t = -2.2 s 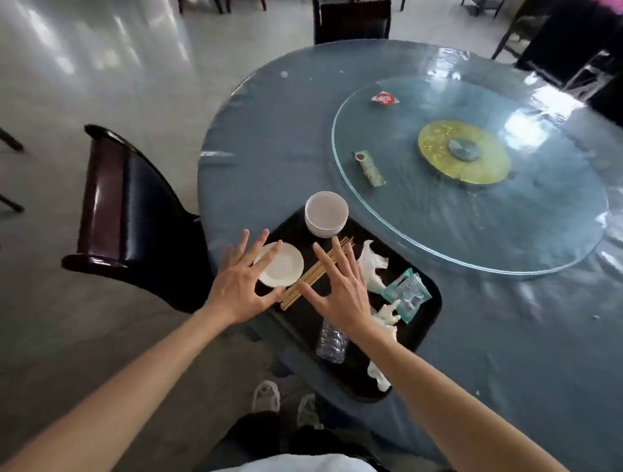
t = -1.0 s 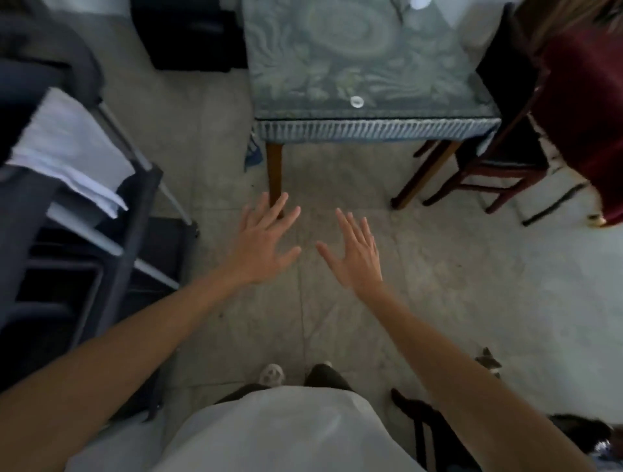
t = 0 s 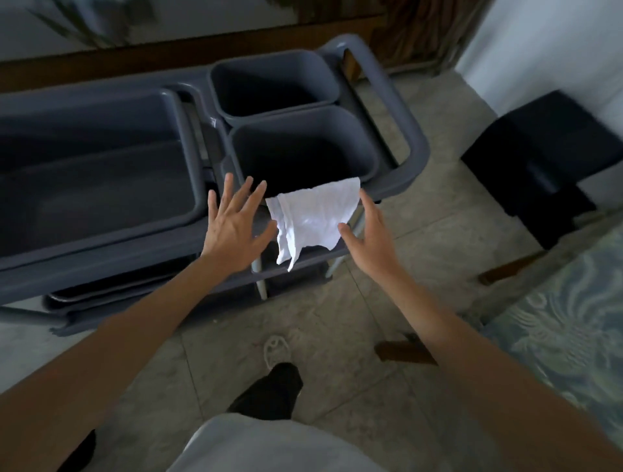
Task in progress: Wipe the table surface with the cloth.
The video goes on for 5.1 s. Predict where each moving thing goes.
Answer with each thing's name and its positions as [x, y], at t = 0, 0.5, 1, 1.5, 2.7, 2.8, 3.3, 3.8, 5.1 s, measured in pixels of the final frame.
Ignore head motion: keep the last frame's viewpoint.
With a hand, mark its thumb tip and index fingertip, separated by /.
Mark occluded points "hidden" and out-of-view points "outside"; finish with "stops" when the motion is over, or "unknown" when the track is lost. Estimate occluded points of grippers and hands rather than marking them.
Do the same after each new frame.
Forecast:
white cloth: [313, 216] [317, 211] [335, 208] [284, 231] outside hidden hidden hidden hidden
left hand: [273, 222]/[261, 185] [277, 206]/[263, 209] [301, 201]/[283, 203] [232, 260]/[218, 246] unknown
right hand: [341, 224]/[362, 191] [347, 187]/[359, 167] [358, 175]/[357, 166] [316, 189]/[298, 166] unknown

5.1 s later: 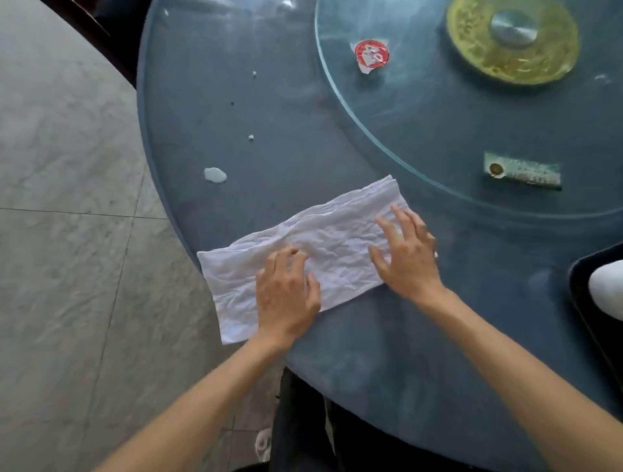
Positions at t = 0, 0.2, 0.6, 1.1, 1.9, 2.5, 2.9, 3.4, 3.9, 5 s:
white cloth: [316, 253] [312, 253] [292, 230] [268, 176] [230, 77] [229, 7] outside outside outside outside
left hand: [309, 277]/[307, 260] [302, 281]/[292, 251] [299, 255]/[267, 218] [257, 185]/[238, 157] [219, 82]/[210, 55] [219, 8]/outside outside outside outside outside
right hand: [373, 249]/[378, 222] [328, 265]/[327, 229] [300, 251]/[303, 202] [271, 191]/[280, 150] [230, 89]/[248, 58] [225, 15]/outside outside outside outside outside

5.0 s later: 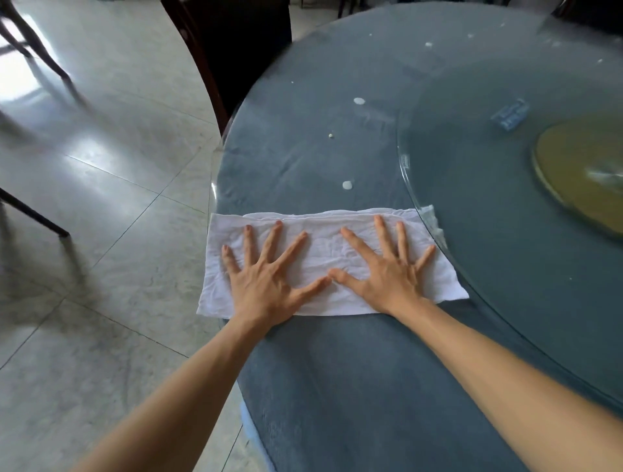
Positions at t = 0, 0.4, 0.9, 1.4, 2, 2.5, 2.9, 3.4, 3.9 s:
white cloth: [326, 259] [312, 202] [319, 142] [322, 105] [336, 69] [359, 48] [371, 40] [384, 35] [401, 32]
left hand: [325, 276]/[302, 228] [310, 213]/[296, 173] [311, 146]/[305, 116] [315, 106]/[314, 82] [330, 66]/[335, 44] [352, 44]/[362, 29] [364, 33]/[377, 23] [377, 27]/[394, 20] [394, 23]/[413, 20]
right hand: [333, 271]/[348, 226] [318, 211]/[338, 179] [318, 149]/[342, 128] [322, 111]/[346, 95] [337, 73]/[361, 65] [358, 48]/[383, 45] [370, 42]/[395, 38] [384, 38]/[410, 36] [400, 32]/[426, 35]

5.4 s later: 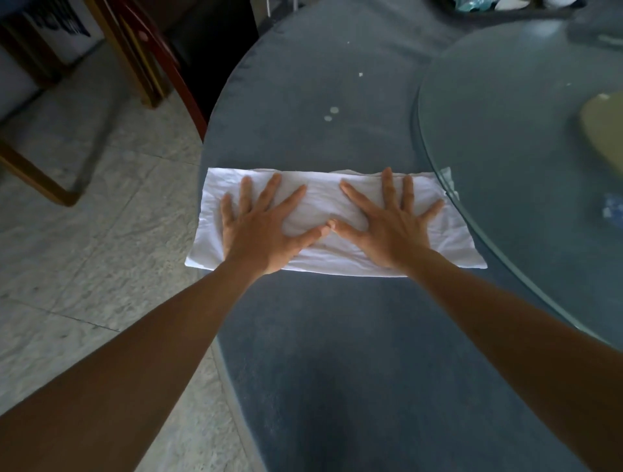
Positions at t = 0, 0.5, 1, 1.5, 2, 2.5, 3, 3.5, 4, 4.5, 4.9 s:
white cloth: [329, 218] [322, 185] [312, 133] [319, 89] [332, 49] [353, 25] [364, 20] [364, 18] [370, 11] [383, 10] [394, 6]
left hand: [325, 228]/[300, 181] [315, 191]/[297, 152] [301, 133]/[294, 101] [309, 83]/[307, 59] [324, 39]/[326, 25] [347, 14]/[355, 2] [358, 10]/[370, 1] [359, 12]/[371, 6] [363, 9]/[380, 4] [379, 1]/outside outside
right hand: [332, 220]/[347, 178] [323, 183]/[341, 150] [309, 128]/[333, 105] [316, 84]/[341, 68] [331, 41]/[354, 33] [352, 20]/[376, 14] [365, 17]/[389, 10] [368, 17]/[392, 8] [374, 14]/[401, 10] [390, 9]/[416, 6] [401, 8]/[425, 4]

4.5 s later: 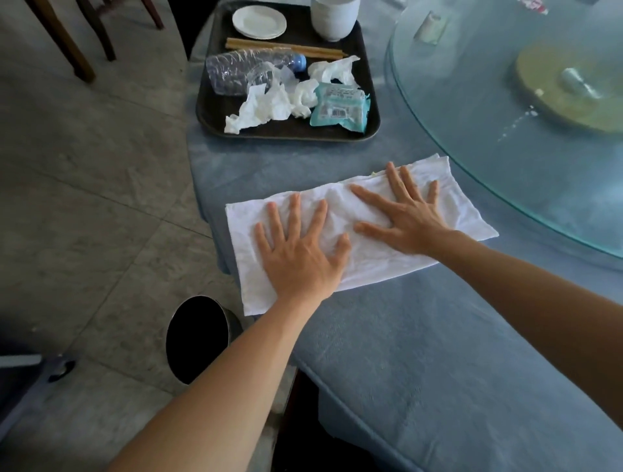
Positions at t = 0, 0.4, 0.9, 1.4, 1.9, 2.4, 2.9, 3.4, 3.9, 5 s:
white cloth: [350, 232] [340, 211] [339, 207] [348, 206] [359, 188] [351, 186] [368, 132] [456, 38] outside [581, 165]
left hand: [344, 234]/[318, 198] [335, 210]/[313, 175] [332, 207]/[313, 176] [332, 212]/[314, 181] [321, 165]/[326, 167] [347, 165]/[337, 153] [370, 84]/[366, 91] [397, 27]/[440, 3] outside [498, 110]/[507, 106]
right hand: [358, 222]/[358, 182] [349, 203]/[353, 167] [349, 200]/[354, 164] [355, 189]/[355, 161] [409, 217]/[435, 216] [389, 216]/[380, 215] [456, 179]/[449, 177] [488, 100]/outside outside [547, 147]/[581, 147]

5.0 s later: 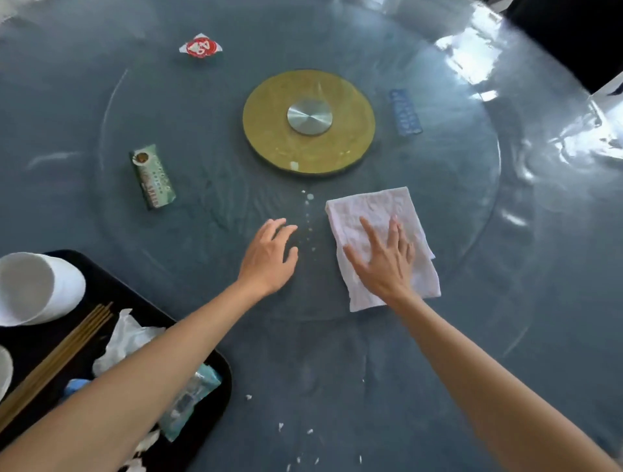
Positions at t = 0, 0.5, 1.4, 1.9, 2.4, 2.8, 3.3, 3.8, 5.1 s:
white cloth: [380, 245] [354, 163] [342, 220] [349, 186] [394, 208] [304, 226] [381, 164] [350, 265] [324, 222]
left hand: [292, 249]/[291, 228] [244, 250]/[239, 224] [227, 246]/[206, 221] [204, 229]/[192, 206] [269, 258]/[249, 233] [239, 249]/[229, 222] [253, 237]/[236, 215] [200, 215]/[194, 192] [271, 250]/[257, 226]
right hand: [349, 248]/[365, 220] [313, 174]/[326, 151] [363, 226]/[344, 217] [321, 200]/[322, 179] [383, 224]/[370, 206] [289, 260]/[275, 238] [347, 157]/[360, 143] [357, 291]/[335, 286] [307, 255]/[296, 236]

